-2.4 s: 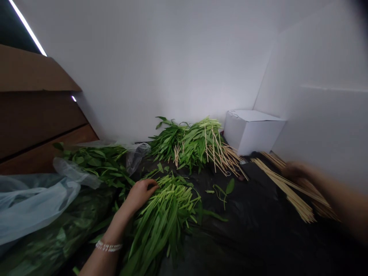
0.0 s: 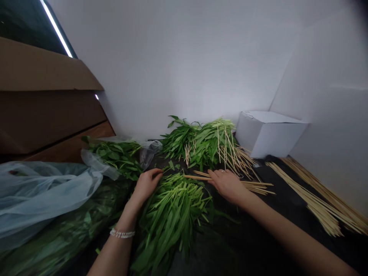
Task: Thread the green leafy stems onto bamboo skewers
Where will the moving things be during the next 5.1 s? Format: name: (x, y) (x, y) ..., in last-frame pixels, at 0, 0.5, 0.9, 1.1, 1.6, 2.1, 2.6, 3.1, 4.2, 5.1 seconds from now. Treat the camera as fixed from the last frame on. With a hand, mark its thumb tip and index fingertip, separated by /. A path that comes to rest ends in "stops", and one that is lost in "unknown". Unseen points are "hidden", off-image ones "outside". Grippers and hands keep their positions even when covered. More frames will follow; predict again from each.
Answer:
bamboo skewer: hidden hidden (210, 174) (200, 174) (202, 176) (200, 180) (201, 180) (200, 181) (200, 180) (204, 172)
green leafy stem: hidden hidden hidden (158, 183) (157, 164) (160, 174) (162, 175) (162, 176) (170, 174) (177, 172)
left hand: (162, 174)/(164, 173) (163, 178)/(167, 176) (164, 180)/(167, 180) (162, 181)/(165, 177) (157, 165)/(158, 161) (164, 167)/(166, 165) (166, 168)/(167, 164) (166, 169)/(166, 167) (166, 168)/(169, 167) (173, 182)/(173, 183)
right hand: (209, 181)/(209, 172) (215, 183)/(216, 174) (205, 174)/(204, 167) (192, 174)/(195, 167) (197, 176)/(195, 176) (196, 181)/(189, 174) (197, 180)/(189, 174) (196, 182)/(189, 175) (198, 179)/(193, 176) (202, 172)/(199, 172)

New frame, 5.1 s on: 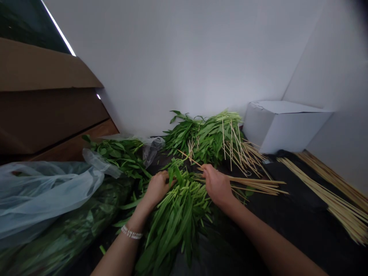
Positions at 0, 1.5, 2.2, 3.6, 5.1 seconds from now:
bamboo skewer: (207, 170) (205, 180) (205, 180) (202, 182) (213, 169)
green leafy stem: (178, 170) (173, 179) (174, 179) (173, 180) (185, 169)
green leafy stem: (171, 178) (165, 176) (162, 175) (163, 175) (178, 171)
left hand: (175, 180)/(175, 181) (169, 168)/(170, 164) (167, 168)/(167, 163) (166, 167)/(165, 165) (161, 163)/(164, 164)
right hand: (205, 171)/(201, 170) (199, 180)/(193, 178) (198, 180)/(193, 177) (197, 182)/(191, 178) (211, 169)/(206, 166)

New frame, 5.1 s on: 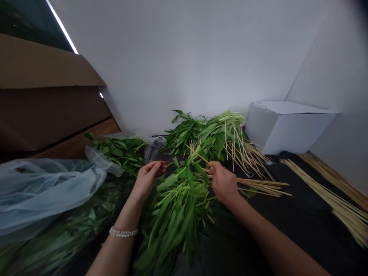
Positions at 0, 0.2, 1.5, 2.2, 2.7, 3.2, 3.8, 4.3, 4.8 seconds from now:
bamboo skewer: (215, 169) (218, 169) (206, 181) (206, 181) (206, 183) (206, 184) (211, 170) (209, 176) (208, 178)
green leafy stem: (187, 169) (195, 170) (177, 178) (177, 178) (177, 179) (177, 180) (187, 171) (183, 174) (180, 174)
green leafy stem: (180, 170) (185, 173) (174, 178) (175, 178) (175, 179) (175, 180) (184, 171) (180, 174) (177, 174)
green leafy stem: hidden hidden (167, 174) (166, 175) (166, 175) (168, 177) (181, 172) (176, 175) (173, 175)
green leafy stem: hidden hidden hidden hidden hidden hidden hidden (168, 181) (162, 168)
left hand: (163, 162)/(166, 163) (171, 171)/(172, 169) (171, 168)/(172, 164) (171, 168)/(170, 165) (172, 170)/(171, 167) (175, 175)/(174, 172) (172, 173)/(175, 171) (173, 180)/(175, 177) (166, 167)/(163, 166)
right hand: (213, 169)/(208, 166) (216, 168)/(211, 166) (201, 181)/(196, 178) (202, 181)/(195, 178) (201, 184)/(194, 180) (200, 185)/(192, 181) (210, 171)/(205, 172) (205, 175)/(201, 176) (204, 177)/(199, 178)

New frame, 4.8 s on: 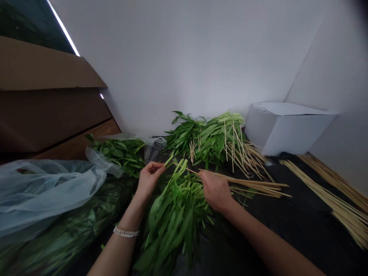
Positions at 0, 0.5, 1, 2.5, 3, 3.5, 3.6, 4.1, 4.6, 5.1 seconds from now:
bamboo skewer: (207, 179) (207, 181) (208, 180) (207, 182) (206, 184) (206, 185) (205, 185) (205, 184) (205, 184) (212, 171)
green leafy stem: (180, 175) (179, 177) (180, 176) (178, 179) (178, 180) (178, 181) (178, 181) (178, 181) (178, 180) (186, 168)
green leafy stem: (177, 175) (176, 177) (177, 176) (175, 179) (175, 180) (175, 181) (175, 181) (175, 181) (175, 180) (183, 167)
green leafy stem: (173, 176) (173, 178) (174, 176) (172, 179) (173, 179) (172, 180) (172, 180) (172, 180) (173, 179) (180, 167)
green leafy stem: (162, 169) (166, 176) (167, 176) (164, 174) (165, 175) (165, 176) (166, 176) (167, 176) (168, 177) (176, 167)
left hand: (166, 168)/(163, 167) (171, 168)/(173, 163) (172, 175)/(175, 167) (170, 168)/(169, 165) (170, 169)/(170, 168) (172, 171)/(171, 171) (172, 171)/(171, 171) (173, 172)/(172, 172) (172, 171)/(172, 170) (177, 178)/(175, 177)
right hand: (203, 178)/(199, 179) (202, 181)/(197, 180) (203, 179)/(198, 178) (202, 182)/(196, 180) (201, 184)/(194, 180) (201, 185)/(194, 182) (201, 185)/(194, 182) (200, 185)/(193, 182) (201, 183)/(195, 182) (210, 172)/(206, 171)

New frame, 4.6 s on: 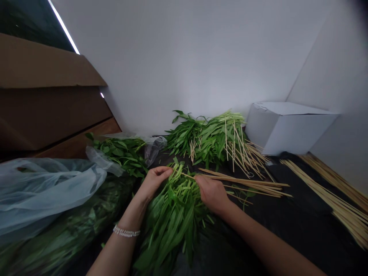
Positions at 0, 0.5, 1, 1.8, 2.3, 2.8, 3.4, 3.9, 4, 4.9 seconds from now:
bamboo skewer: (206, 183) (213, 170) (211, 172) (206, 179) (206, 181) stops
green leafy stem: (178, 179) (186, 167) (185, 167) (178, 176) (178, 177) stops
green leafy stem: (175, 179) (183, 166) (182, 166) (175, 175) (176, 176) stops
green leafy stem: (173, 179) (180, 166) (179, 166) (173, 175) (173, 176) stops
green leafy stem: (168, 176) (177, 166) (176, 166) (170, 175) stops
green leafy stem: hidden hidden (167, 184) (159, 175) (158, 179) (159, 180) (159, 183) (159, 183) (159, 183) (158, 186)
left hand: (173, 170)/(173, 170) (178, 177)/(176, 176) (179, 189)/(172, 191) (165, 164)/(162, 160) (170, 166)/(168, 163) (171, 167)/(169, 164) (173, 168)/(170, 166) (174, 170)/(171, 170) (174, 171)/(172, 170) (174, 171)/(175, 174)
right hand: (202, 182)/(195, 181) (211, 171)/(206, 171) (209, 172)/(205, 171) (202, 179)/(198, 180) (201, 181)/(196, 180) (201, 182)/(196, 181) stops

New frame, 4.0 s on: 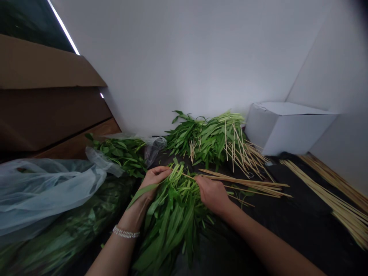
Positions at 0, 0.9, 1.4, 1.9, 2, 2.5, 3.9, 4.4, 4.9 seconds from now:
bamboo skewer: (206, 183) (204, 184) (199, 169) (218, 149) (224, 144) (231, 150) stops
green leafy stem: (178, 179) (177, 180) (158, 175) (183, 121) (197, 115) hidden hidden hidden hidden
green leafy stem: (176, 179) (175, 179) (155, 175) (181, 120) (195, 115) hidden hidden hidden hidden
green leafy stem: (174, 178) (173, 178) (152, 175) (178, 120) (192, 115) hidden hidden hidden hidden
green leafy stem: (171, 177) (171, 178) (150, 174) (175, 120) (189, 115) hidden hidden hidden hidden
green leafy stem: (159, 183) (158, 187) (148, 178) (171, 123) (185, 116) hidden hidden hidden hidden
left hand: (173, 171)/(171, 170) (174, 171)/(174, 174) (165, 166)/(164, 165) (153, 158)/(170, 167) (157, 159)/(172, 168) (163, 161)/(173, 169) (174, 178)/(173, 178) (170, 178)/(167, 180) (171, 177)/(168, 177)
right hand: (201, 185)/(196, 183) (200, 185)/(194, 183) (209, 173)/(204, 169) (222, 160)/(217, 160) (228, 157)/(223, 155) (231, 157)/(232, 148) (211, 174)/(207, 174) (209, 177)/(202, 176) (206, 178)/(199, 175)

